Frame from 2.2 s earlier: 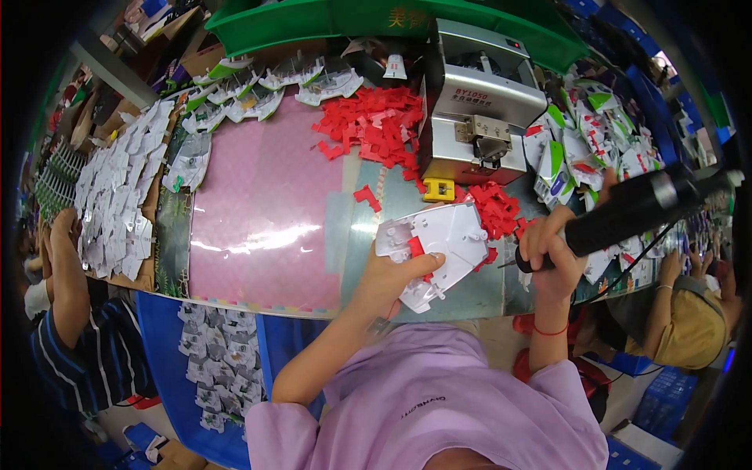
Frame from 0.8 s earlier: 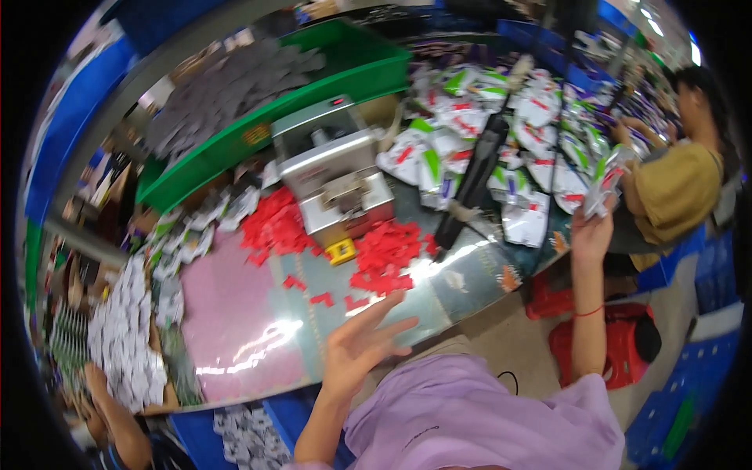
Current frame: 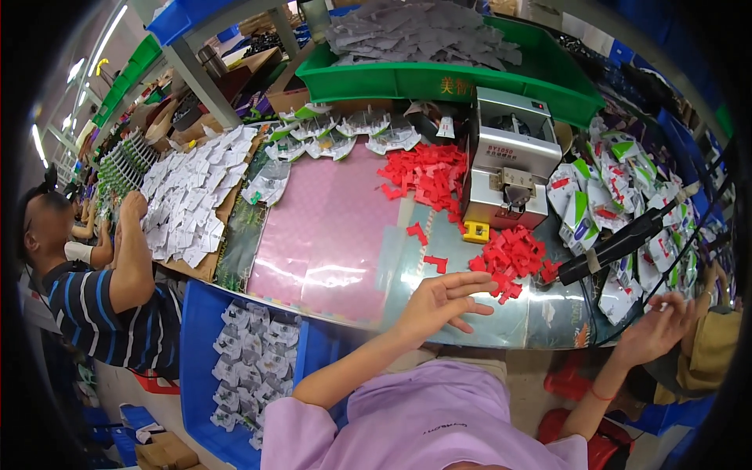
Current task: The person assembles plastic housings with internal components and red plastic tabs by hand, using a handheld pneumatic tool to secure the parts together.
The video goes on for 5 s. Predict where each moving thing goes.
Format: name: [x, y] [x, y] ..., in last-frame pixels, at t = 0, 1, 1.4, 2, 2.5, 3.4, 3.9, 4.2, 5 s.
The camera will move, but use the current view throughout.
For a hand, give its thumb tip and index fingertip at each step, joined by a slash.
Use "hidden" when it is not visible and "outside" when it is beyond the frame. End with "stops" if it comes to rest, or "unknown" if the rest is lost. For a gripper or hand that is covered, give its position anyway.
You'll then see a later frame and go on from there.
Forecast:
open white and green plastic housing: [310, 113] [310, 113] [308, 115] [287, 109] [368, 180] [442, 259] [440, 269] [439, 272] [426, 266]
left hand: [474, 301]/[488, 277] [343, 161]/[349, 158] [292, 106]/[296, 117] [280, 117]/[284, 120] [381, 224]/[374, 185] [467, 302]/[461, 269] [464, 311]/[460, 281] [450, 314]/[449, 289] [432, 298]/[439, 283]
right hand: [671, 310]/[684, 298] [484, 264]/[470, 257] [484, 267]/[469, 260] [484, 271]/[470, 262] [490, 263]/[476, 254] [491, 298]/[483, 264] [480, 304]/[474, 280] [476, 327]/[472, 317] [476, 346]/[466, 341]

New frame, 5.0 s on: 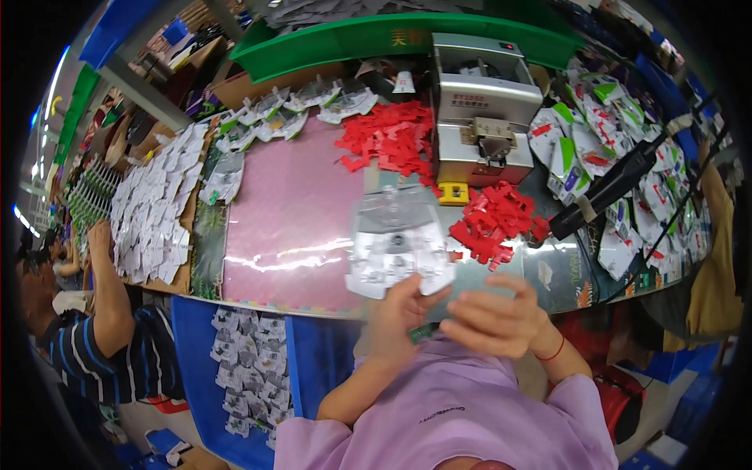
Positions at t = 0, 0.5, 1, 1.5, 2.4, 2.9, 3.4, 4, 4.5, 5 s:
open white and green plastic housing: [398, 241] [381, 240] [393, 240] [401, 244] [400, 261] [403, 266] [399, 268] [364, 299] [379, 333] [376, 319]
red plastic tab: hidden [502, 254] [506, 257] [490, 289] [432, 272] [427, 271] [418, 272] [383, 307] [386, 342] [388, 331]
red plastic tab: [383, 204] [383, 204] [383, 204] [383, 204] [383, 204] [383, 204] [383, 204] [383, 204] [380, 207] [373, 257]
left hand: [411, 277]/[417, 258] [393, 273]/[385, 241] [402, 277]/[393, 242] [415, 281]/[397, 250] [429, 294]/[418, 276] [433, 300]/[424, 281] [426, 300]/[414, 280] [371, 317]/[350, 301] [373, 340]/[379, 314] [373, 325]/[393, 291]
right hand: [468, 326]/[456, 323] [516, 259]/[514, 245] [514, 261]/[520, 253] [498, 309]/[502, 301] [462, 294]/[451, 279] [454, 298]/[445, 282] [445, 303]/[436, 285] [408, 323]/[395, 316] [399, 205]/[394, 194] [385, 244]/[380, 236]

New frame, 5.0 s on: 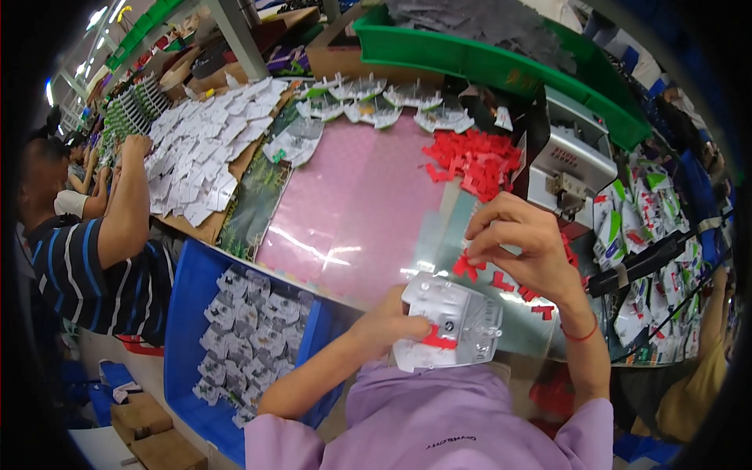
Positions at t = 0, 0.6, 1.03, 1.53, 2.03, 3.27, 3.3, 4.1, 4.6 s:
open white and green plastic housing: [448, 324] [461, 340] [461, 331] [477, 307] [479, 303] [482, 308] [481, 307] [483, 297] [492, 310]
red plastic tab: [438, 341] [454, 352] [452, 341] [469, 321] [473, 316] [476, 320] [475, 319] [476, 310] [483, 326]
red plastic tab: [465, 266] [466, 322] [467, 314] [479, 290] [481, 288] [482, 290] [481, 290] [484, 285] [494, 303]
white plastic cover plate: hidden hidden hidden hidden hidden [532, 43] [530, 43] [543, 39] [583, 212]
left hand: [428, 332]/[449, 305] [445, 337]/[466, 309] [439, 330]/[455, 310] [458, 308]/[469, 281] [462, 304]/[471, 287] [464, 309]/[474, 290] [464, 308]/[473, 290] [465, 299]/[477, 278] [472, 311]/[488, 288]
right hand: [473, 258]/[475, 248] [458, 318]/[455, 305] [455, 308]/[452, 300] [495, 240]/[480, 225] [564, 59]/[556, 45] [513, 46]/[517, 47] [512, 47]/[516, 47] [575, 59]/[570, 58] [598, 208]/[596, 199]

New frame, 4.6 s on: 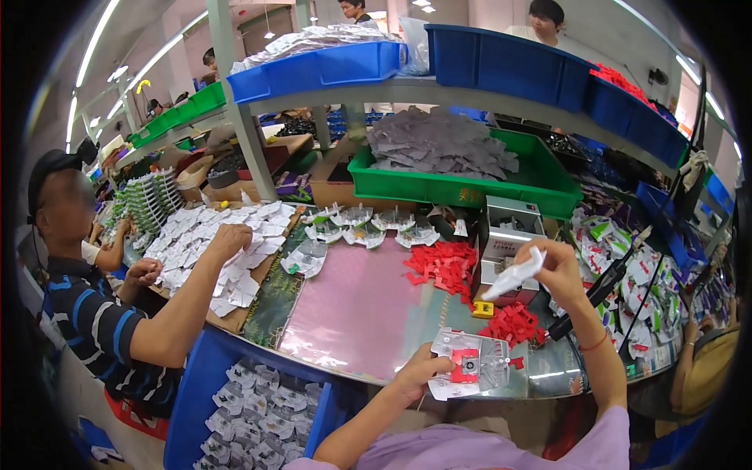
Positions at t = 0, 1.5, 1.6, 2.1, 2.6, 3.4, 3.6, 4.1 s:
open white and green plastic housing: [469, 364] [496, 344] [495, 344] [492, 348] [489, 356] [497, 354] stops
red plastic tab: [464, 377] [494, 358] [493, 358] [492, 360] [491, 366] [500, 364] stops
red plastic tab: [465, 354] [499, 334] [499, 334] [497, 336] [496, 344] stops
white plastic cover plate: [513, 275] [537, 327] [535, 332] [528, 349] stops
left hand: [452, 366]/[464, 350] [490, 343]/[495, 330] [488, 345]/[495, 331] [489, 345]/[496, 335] [489, 355]/[498, 342] stops
right hand: [524, 269]/[521, 263] [537, 305]/[538, 297] [537, 309]/[536, 302] [533, 327]/[531, 321] [528, 333]/[526, 328] [540, 348]/[537, 337] [542, 350]/[543, 339] [541, 353]/[540, 342]

